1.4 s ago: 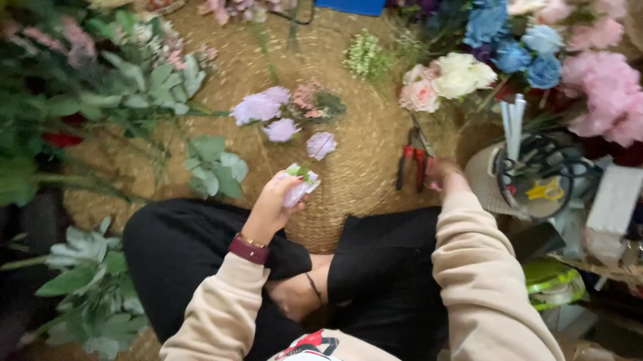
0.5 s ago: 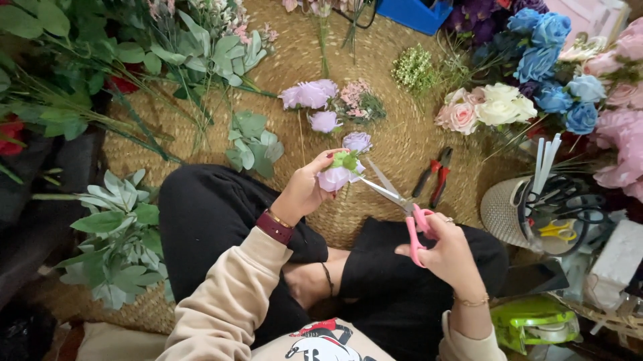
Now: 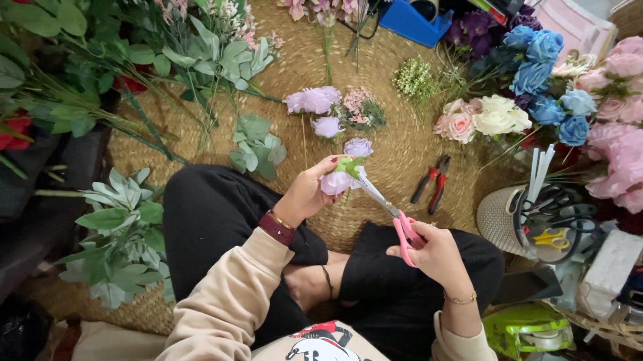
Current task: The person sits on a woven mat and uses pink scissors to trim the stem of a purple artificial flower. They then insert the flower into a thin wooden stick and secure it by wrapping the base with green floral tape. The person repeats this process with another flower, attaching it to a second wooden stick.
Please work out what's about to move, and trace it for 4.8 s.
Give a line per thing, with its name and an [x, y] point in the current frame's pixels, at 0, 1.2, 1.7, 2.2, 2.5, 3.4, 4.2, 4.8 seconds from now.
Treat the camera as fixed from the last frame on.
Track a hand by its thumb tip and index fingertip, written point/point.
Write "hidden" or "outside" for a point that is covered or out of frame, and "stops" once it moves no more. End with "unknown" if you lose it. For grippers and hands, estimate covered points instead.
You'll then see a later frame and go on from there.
pink-handled scissors: [393, 212] [380, 193] [376, 191] [372, 199] [369, 200] [393, 192] [320, 214] [300, 217]
purple artificial rose: [340, 178] [326, 171] [317, 164] [326, 170] [321, 176] [325, 183] [247, 234] [244, 238]
left hand: [338, 159]/[350, 157] [323, 156]/[329, 156] [313, 151]/[319, 147] [311, 161]/[316, 137] [324, 168]/[321, 145] [318, 170]/[319, 167] [239, 210]/[245, 213] [237, 213]/[241, 215]
right hand: [390, 255]/[410, 242] [385, 235]/[402, 222] [384, 231]/[399, 224] [371, 238]/[376, 224] [371, 240]/[374, 227] [397, 242]/[413, 217] [340, 249]/[345, 228] [317, 257]/[331, 228]

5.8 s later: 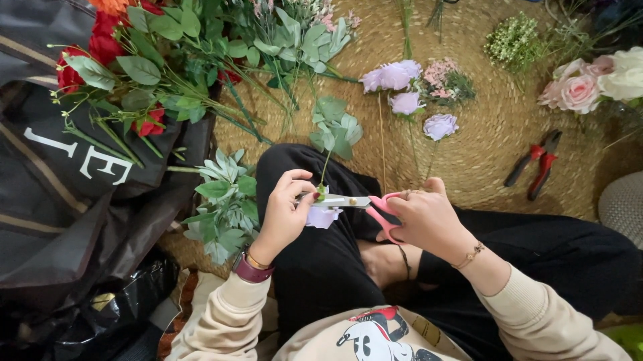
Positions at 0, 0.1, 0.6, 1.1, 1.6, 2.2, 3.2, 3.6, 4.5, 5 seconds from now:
pink-handled scissors: [365, 202] [365, 202] [361, 205] [356, 207] [364, 210] [373, 216] [356, 210] [360, 211] [348, 208] [349, 208]
left hand: [314, 192]/[315, 196] [314, 192]/[316, 196] [313, 196]/[317, 199] [315, 199]/[317, 202] [318, 201]/[315, 203] [316, 204]/[314, 205] [307, 198]/[310, 200] [307, 197]/[308, 201] [314, 202]/[313, 206] [265, 175]/[268, 179]
right hand: [383, 242]/[399, 215] [383, 240]/[397, 214] [373, 244]/[389, 214] [377, 228]/[386, 216] [394, 249]/[394, 217] [392, 263]/[402, 228] [381, 250]/[390, 225] [385, 251]/[393, 227] [380, 243]/[380, 218] [372, 252]/[377, 221]

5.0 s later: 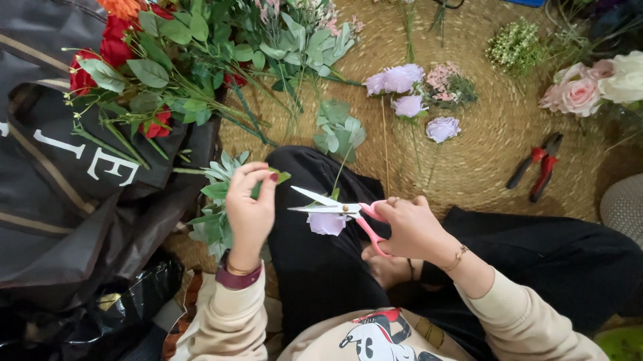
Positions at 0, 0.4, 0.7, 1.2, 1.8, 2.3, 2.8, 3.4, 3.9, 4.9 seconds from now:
pink-handled scissors: [355, 209] [358, 217] [359, 220] [520, 154] [497, 155] stops
purple artificial rose: [328, 221] [328, 221] [327, 218] [370, 188] [398, 197] [387, 211] [380, 224] [462, 140] [479, 138] [460, 146]
purple artificial rose: [408, 105] [408, 105] [408, 105] [408, 105] [408, 105] [408, 105] [408, 105] [408, 105] [397, 105] [376, 105]
left hand: [272, 176]/[275, 180] [223, 209]/[224, 211] [338, 226]/[314, 196] [367, 194]/[373, 165] [419, 179]/[419, 179] [416, 203]/[411, 203] [408, 217]/[404, 217] [390, 139]/[375, 139] [392, 138]/[387, 142] [372, 138]/[368, 135]
right hand: [376, 252]/[381, 222] [368, 264]/[384, 238] [367, 264]/[378, 238] [500, 161]/[508, 172] [433, 191]/[426, 187] [421, 207]/[421, 209] [417, 220]/[414, 224] [463, 168]/[461, 163] [470, 165]/[469, 162] [455, 169]/[455, 167]

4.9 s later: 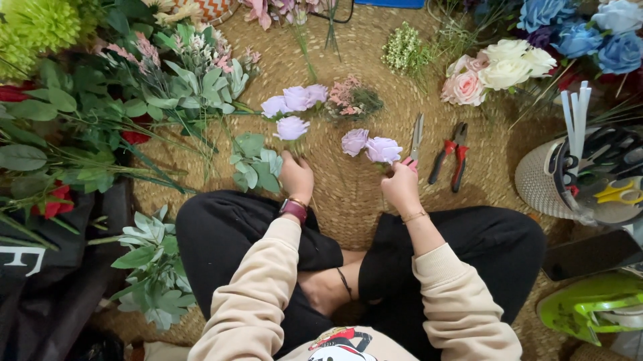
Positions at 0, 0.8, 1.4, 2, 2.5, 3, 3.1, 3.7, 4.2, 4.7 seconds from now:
purple artificial rose: [291, 128] [290, 121] [324, 122] [335, 163] [340, 170] [350, 182] [355, 217] [307, 237] [331, 270] [336, 293]
thin wooden stick: hidden hidden hidden hidden hidden hidden hidden [506, 331] [552, 286] [558, 270]
left hand: [298, 160]/[294, 158] [304, 154]/[306, 152] [332, 166]/[340, 160] [354, 196]/[355, 215] [353, 206]/[356, 223] [369, 225]/[380, 229] [386, 236]/[393, 236] [367, 261]/[377, 252] [290, 240]/[300, 206] [389, 284]/[386, 278]
right hand: [383, 174]/[383, 172] [376, 171]/[381, 169] [491, 192]/[490, 207] outside outside outside outside [408, 295]/[399, 281] [447, 274]/[436, 268] [424, 299]/[419, 293]

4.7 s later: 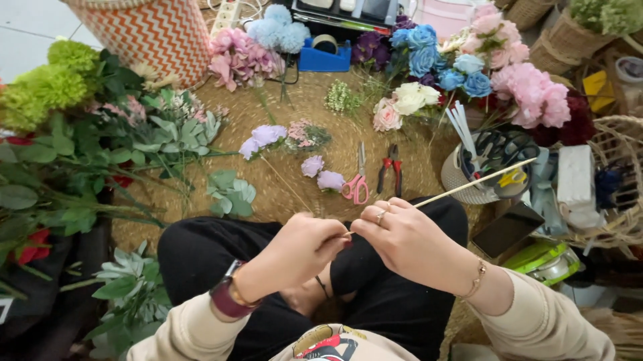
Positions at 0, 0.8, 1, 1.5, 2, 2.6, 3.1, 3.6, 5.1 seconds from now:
purple artificial rose: [302, 244] [311, 273] [312, 275] [300, 270] [356, 293] [339, 289] [336, 288] [330, 290] [338, 287]
thin wooden stick: [442, 196] [421, 192] [422, 194] [390, 174] [452, 227] [421, 215] stops
left hand: [345, 244]/[342, 242] [338, 245]/[339, 239] [334, 238]/[339, 241] [316, 231]/[321, 238] [379, 261]/[374, 269] [358, 253]/[359, 262] [361, 253]/[356, 263] [350, 253]/[349, 261] [357, 253]/[354, 264]
right hand: [364, 232]/[361, 232] [355, 233]/[356, 235] [355, 232]/[351, 234] [545, 218]/[542, 226] [416, 241]/[405, 236] [489, 226]/[482, 218] [523, 274]/[540, 292] [540, 284]/[541, 292] [519, 293]/[523, 294]

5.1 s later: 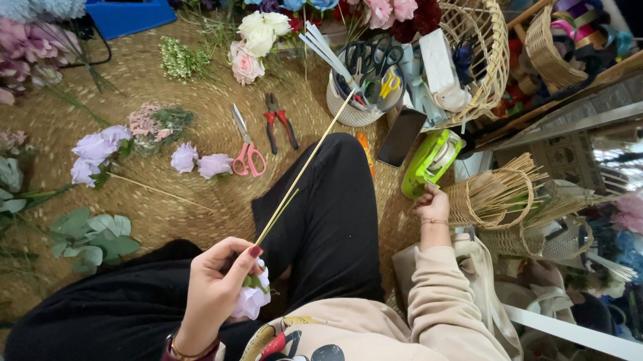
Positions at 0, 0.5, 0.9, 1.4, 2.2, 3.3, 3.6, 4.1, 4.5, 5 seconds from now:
purple artificial rose: [251, 297] [239, 302] [226, 315] [226, 318] [221, 328] [238, 327] [238, 350] [231, 338] stops
thin wooden stick: [303, 170] [282, 162] [256, 162] [245, 166] [255, 168] [247, 157] [260, 179] [243, 173] [232, 177] [232, 176]
left hand: [256, 249]/[260, 262] [241, 252]/[243, 264] [226, 259]/[231, 266] [219, 263]/[228, 263] [221, 267]/[224, 279] [234, 261]/[247, 263] [235, 274]/[254, 280] [223, 252]/[235, 249] stops
right hand: [428, 186]/[430, 185] [379, 184]/[381, 195] [322, 193]/[313, 188] [241, 272]/[228, 276] [238, 247]/[218, 210] [231, 245]/[226, 246] [241, 244]/[237, 247] [241, 239]/[231, 243] [226, 250]/[208, 231] [223, 242]/[218, 226]

